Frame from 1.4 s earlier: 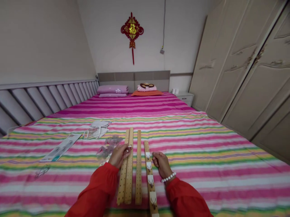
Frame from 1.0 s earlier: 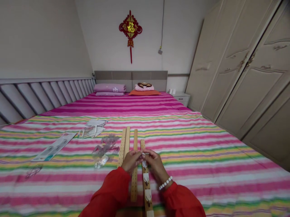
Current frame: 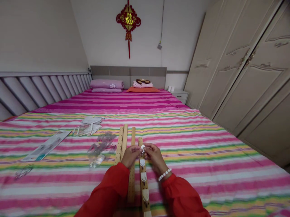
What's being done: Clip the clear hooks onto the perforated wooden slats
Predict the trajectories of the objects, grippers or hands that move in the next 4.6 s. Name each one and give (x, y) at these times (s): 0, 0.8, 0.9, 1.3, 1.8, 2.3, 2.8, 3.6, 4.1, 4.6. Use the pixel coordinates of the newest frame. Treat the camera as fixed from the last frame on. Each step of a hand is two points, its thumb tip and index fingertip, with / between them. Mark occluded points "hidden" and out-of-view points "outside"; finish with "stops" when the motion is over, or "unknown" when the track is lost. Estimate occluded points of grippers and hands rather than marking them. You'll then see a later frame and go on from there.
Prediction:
white adhesive hook: (143, 148) (141, 147) (141, 146) (142, 145) (141, 142) (141, 143) stops
left hand: (145, 150)/(142, 149) (143, 147)/(142, 147) (143, 147)/(141, 146) (142, 144)/(139, 141) (143, 141)/(140, 140) (139, 142)/(140, 141) (139, 144)/(141, 143) (138, 148)/(143, 145) (137, 149)/(143, 143) (123, 157)/(126, 153)
right hand: (143, 147)/(144, 145) (143, 148)/(141, 147) (142, 149)/(140, 146) (143, 145)/(143, 145) (142, 141)/(144, 145) (141, 142)/(144, 145) (141, 142)/(145, 145) (141, 143)/(144, 146) (144, 144)/(146, 148) (151, 162)/(152, 168)

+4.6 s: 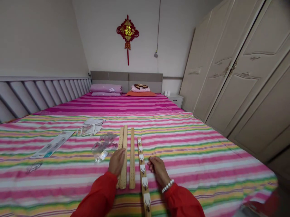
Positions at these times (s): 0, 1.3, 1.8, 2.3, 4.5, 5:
wooden slat with white hooks: (143, 169) hidden (186, 151) stops
white adhesive hook: (140, 142) hidden (177, 129) (177, 131) stops
left hand: (124, 152)/(127, 149) (116, 158)/(117, 157) (116, 158)/(117, 157) (116, 158)/(117, 157) (105, 158)/(105, 152) (102, 163)/(104, 162)

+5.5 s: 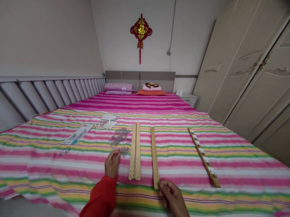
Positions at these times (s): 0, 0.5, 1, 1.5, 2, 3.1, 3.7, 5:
clear adhesive hook: (123, 151) (132, 154) (153, 173) (156, 174) (157, 178) stops
left hand: (120, 153)/(119, 153) (127, 159)/(128, 160) (146, 178)/(150, 180) (155, 179)/(149, 167) (157, 181)/(153, 174) (156, 170)/(154, 167) (155, 172)/(155, 169) (158, 174)/(152, 179)
right hand: (160, 182)/(159, 188) (156, 175)/(155, 181) (158, 174)/(157, 174) (161, 177)/(160, 182) (162, 172)/(160, 172) (160, 176)/(160, 177) (160, 176)/(161, 179) (160, 172)/(161, 177)

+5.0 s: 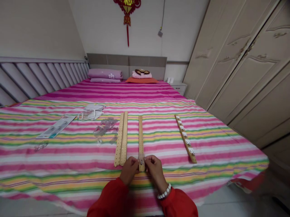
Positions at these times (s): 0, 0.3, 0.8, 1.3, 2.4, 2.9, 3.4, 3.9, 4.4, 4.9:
clear adhesive hook: (112, 141) (112, 141) (112, 141) (112, 141) (112, 141) (113, 141) (113, 141) (113, 141) (115, 139) (137, 143)
right hand: (144, 157)/(146, 161) (144, 156)/(145, 160) (144, 160)/(143, 168) (144, 163)/(146, 170) (142, 165)/(145, 169) (143, 163)/(143, 167) (147, 168)/(146, 166) (155, 158)/(156, 159) (150, 151)/(150, 153) (142, 142)/(142, 143)

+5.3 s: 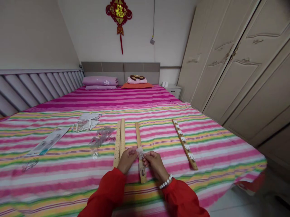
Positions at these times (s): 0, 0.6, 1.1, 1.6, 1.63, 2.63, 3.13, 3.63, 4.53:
clear adhesive hook: (140, 153) (141, 155) (141, 156) (141, 158) stops
left hand: (140, 153)/(138, 150) (141, 154)/(140, 151) (140, 155)/(140, 151) (140, 155)/(139, 153) (140, 155)/(140, 153) (140, 156)/(142, 154) (140, 156)/(141, 154) (141, 154)/(139, 152) (140, 161)/(140, 155)
right hand: (143, 154)/(145, 157) (144, 156)/(147, 161) (143, 157)/(146, 162) (146, 161)/(143, 160) (146, 162)/(142, 162) (143, 174)/(140, 164) stops

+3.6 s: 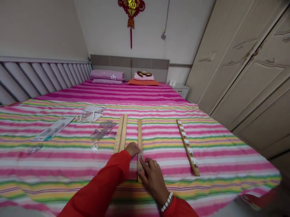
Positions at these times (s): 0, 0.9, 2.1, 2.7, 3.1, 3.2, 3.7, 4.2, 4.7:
clear adhesive hook: (95, 146) (95, 146) (95, 146) (92, 147) (105, 145) (112, 144) (139, 161) (141, 146) (140, 142)
left hand: (141, 151)/(138, 149) (139, 159)/(139, 152) (136, 156)/(139, 150) (97, 146)/(92, 146) (106, 147)/(104, 145) (112, 149)/(111, 147) (135, 163)/(139, 161) (138, 145)/(139, 147) (141, 142)/(138, 142)
right hand: (139, 171)/(139, 159) (139, 171)/(138, 160) (144, 171)/(145, 158) (147, 167)/(145, 163) (145, 163)/(142, 160) (144, 158)/(140, 157) (141, 156)/(139, 157) (145, 143)/(145, 146) (142, 141)/(142, 141)

